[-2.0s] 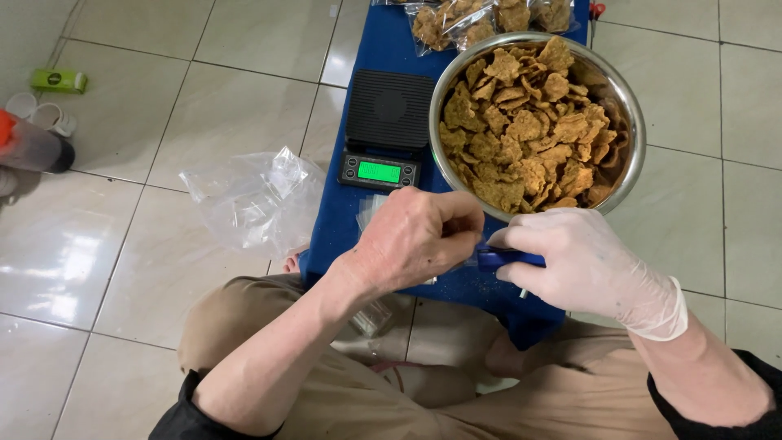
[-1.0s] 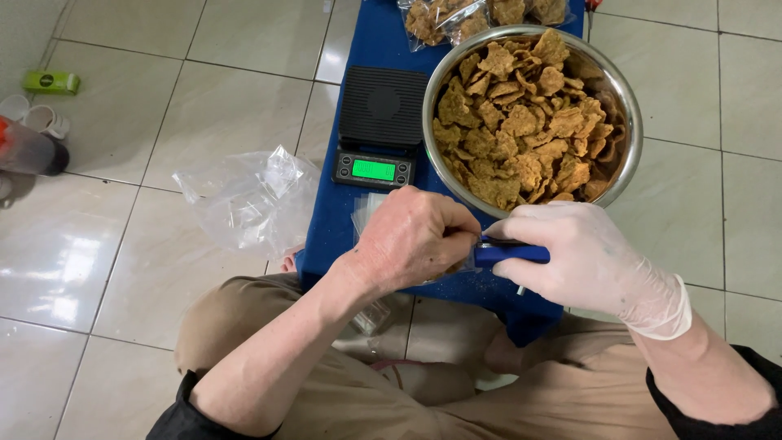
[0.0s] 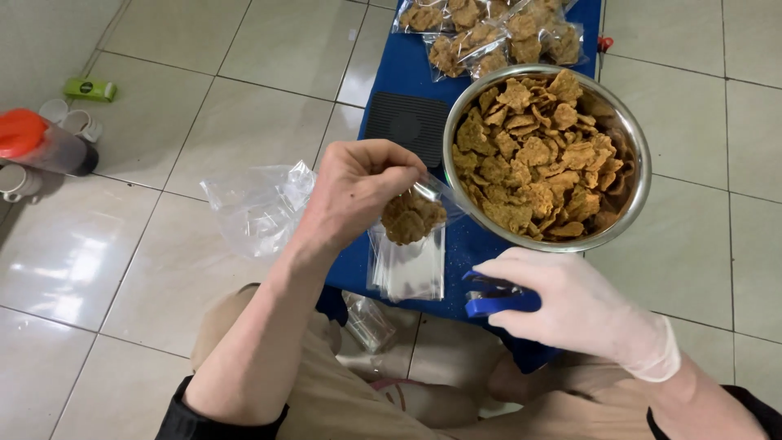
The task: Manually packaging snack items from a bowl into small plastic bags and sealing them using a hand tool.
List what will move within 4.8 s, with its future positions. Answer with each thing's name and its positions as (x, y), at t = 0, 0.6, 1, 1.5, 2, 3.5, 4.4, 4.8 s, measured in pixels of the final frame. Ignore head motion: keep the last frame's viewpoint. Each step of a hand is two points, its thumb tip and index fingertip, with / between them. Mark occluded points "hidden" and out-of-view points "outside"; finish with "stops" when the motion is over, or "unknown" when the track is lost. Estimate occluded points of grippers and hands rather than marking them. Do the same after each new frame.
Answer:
blue stapler: (501, 299) (474, 267) (476, 270) (485, 267) stops
small clear snack bag: (414, 213) (448, 183) (446, 188) (469, 217) (476, 209) (420, 63) stops
left hand: (409, 171)/(426, 178) (416, 146)/(424, 137) (419, 152)/(427, 145) (452, 188)/(461, 180) (439, 174)/(445, 150) (401, 198)/(418, 199) (413, 285)/(398, 278) (405, 278)/(392, 283)
right hand: (489, 314)/(476, 270) (479, 278)/(481, 238) (472, 278)/(471, 255) (509, 219)/(505, 205) (505, 199)/(499, 196) (495, 160)/(485, 136) (505, 281)/(500, 264) (491, 288)/(485, 271)

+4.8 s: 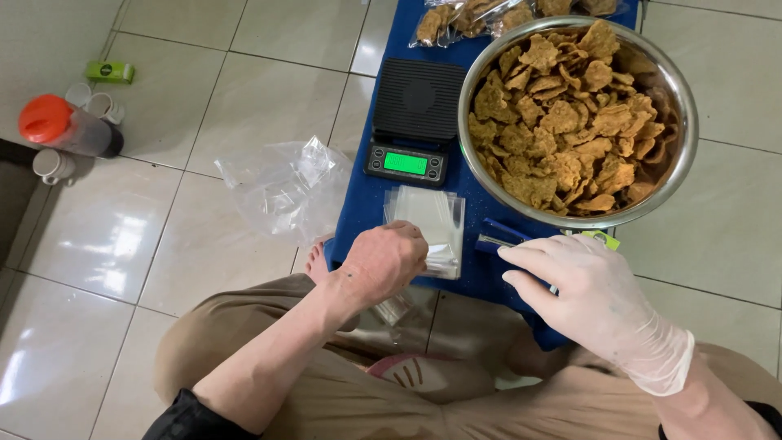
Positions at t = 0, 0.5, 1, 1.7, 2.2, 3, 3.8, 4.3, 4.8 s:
small clear snack bag: (430, 232) (429, 234) (427, 243) (439, 247) (450, 246) (495, 211) (462, 191) (457, 181) (455, 185)
left hand: (420, 258)/(407, 263) (414, 258)/(412, 264) (418, 246)/(415, 260) (436, 256)/(442, 247) (448, 261)/(440, 251) (496, 202)/(479, 213) (453, 162)/(447, 180) (445, 151)/(438, 166) (444, 154)/(442, 166)
right hand: (510, 270)/(503, 252) (507, 277)/(497, 259) (506, 280)/(498, 261) (482, 254)/(477, 254) (492, 220)/(478, 217) (516, 200)/(499, 176) (594, 73)/(594, 55) (596, 73)/(598, 61) (546, 66)/(552, 41)

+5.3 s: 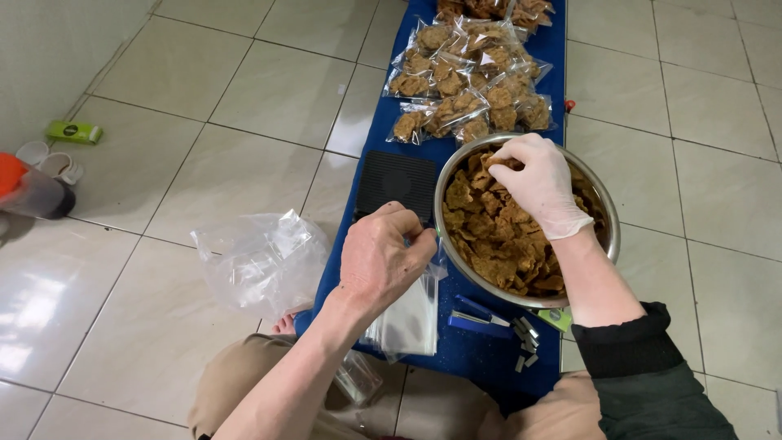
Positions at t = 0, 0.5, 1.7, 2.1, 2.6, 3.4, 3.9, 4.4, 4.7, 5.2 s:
small clear snack bag: (435, 262) (433, 261) (423, 237) (428, 241) (437, 237) (436, 232) (449, 244) (447, 221) (450, 220) (463, 237)
golden fried chip: hidden (501, 163) (441, 209) (445, 211) (454, 212) (443, 219) (451, 237) (437, 214) (438, 215) (453, 235)
left hand: (425, 234)/(422, 244) (422, 234)/(418, 246) (411, 212)/(410, 223) (418, 219)/(418, 229) (430, 229)/(437, 225) (451, 230)/(441, 199) (472, 255)/(472, 233) (453, 236)/(447, 212) (454, 236)/(446, 212) (459, 253)/(458, 232)
right hand: (492, 168)/(491, 159) (493, 169)/(491, 155) (446, 209)/(446, 191) (446, 215)/(441, 200) (451, 218)/(451, 197) (441, 231)/(439, 207) (465, 232)/(450, 231) (507, 214)/(489, 205) (462, 251)/(454, 244) (516, 223)/(518, 188)

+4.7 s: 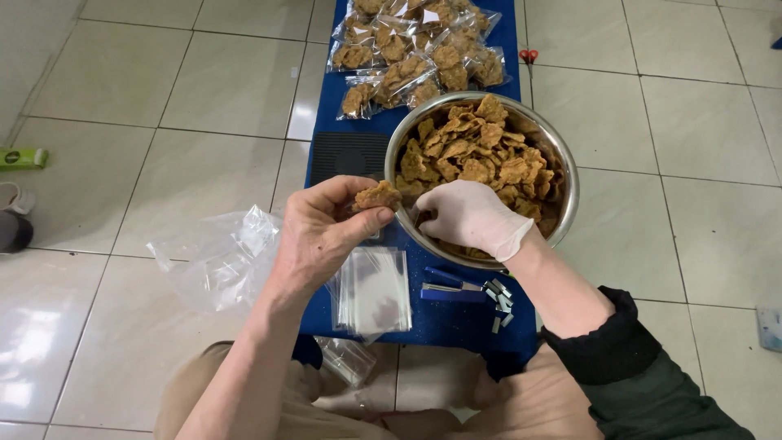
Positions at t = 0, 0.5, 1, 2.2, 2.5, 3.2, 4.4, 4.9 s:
small clear snack bag: (391, 199) (407, 215) (406, 227) (405, 223) (389, 211) (407, 228) (412, 251) (409, 251)
golden fried chip: (378, 196) (396, 214) (404, 227) hidden hidden hidden hidden hidden
golden fried chip: hidden (463, 177) (424, 206) (412, 214) (392, 196) (412, 225) hidden hidden
golden fried chip: hidden hidden hidden hidden hidden (448, 183) (406, 228) hidden
left hand: (396, 215)/(387, 191) (405, 233)/(401, 211) (421, 242)/(416, 217) (409, 223)/(403, 204) (390, 208)/(383, 187) (415, 250)/(411, 209) (433, 245)/(428, 216) (422, 226)/(418, 215)
right hand: (421, 227)/(413, 221) (463, 192)/(461, 154) (427, 210)/(422, 187) (450, 184)/(439, 182) (434, 207)/(428, 209) (460, 186)/(462, 182) (420, 225)/(417, 223) (427, 216)/(422, 214)

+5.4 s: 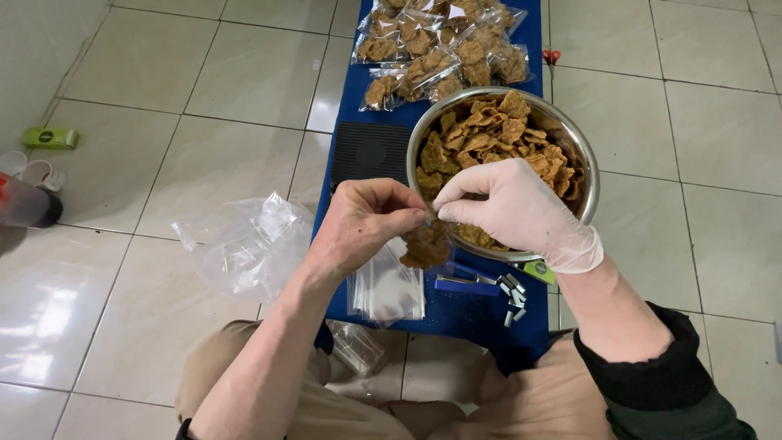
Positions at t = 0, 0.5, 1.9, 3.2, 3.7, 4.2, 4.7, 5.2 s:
small clear snack bag: (426, 242) (378, 193) (358, 157) (357, 156) (357, 154) (374, 141) (456, 200) (419, 160)
left hand: (424, 216)/(426, 206) (369, 170)/(365, 167) (329, 143)/(330, 163) (337, 153)/(321, 170) (328, 159)/(330, 161) (347, 125)/(348, 130) (447, 174)/(446, 174) (432, 181)/(425, 153)
right hand: (438, 210)/(433, 209) (474, 180)/(465, 165) (486, 228)/(483, 223) (504, 223)/(508, 218) (504, 221)/(508, 217) (512, 179)/(505, 159) (471, 176)/(464, 168) (486, 191)/(480, 190)

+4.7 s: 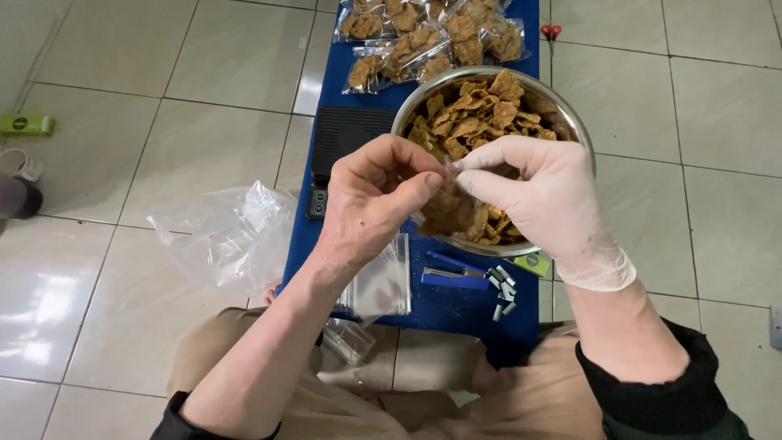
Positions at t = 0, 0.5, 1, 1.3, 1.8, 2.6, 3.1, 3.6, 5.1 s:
small clear snack bag: (447, 203) (406, 157) (399, 167) (399, 168) (422, 180) (454, 214) (464, 225) (475, 217) (458, 194)
left hand: (437, 176)/(435, 175) (421, 181)/(413, 149) (416, 187)/(409, 157) (414, 187)/(409, 161) (426, 206)/(422, 171) (447, 233)/(452, 192) (460, 241)/(467, 207) (473, 235)/(482, 210) (445, 201)/(449, 164)
right hand: (464, 174)/(456, 166) (482, 186)/(476, 185) (485, 205)/(486, 206) (485, 196)/(496, 197) (478, 185)/(487, 191) (518, 197)/(511, 208) (514, 194)/(511, 209) (487, 249)/(484, 196) (483, 187)/(479, 181)

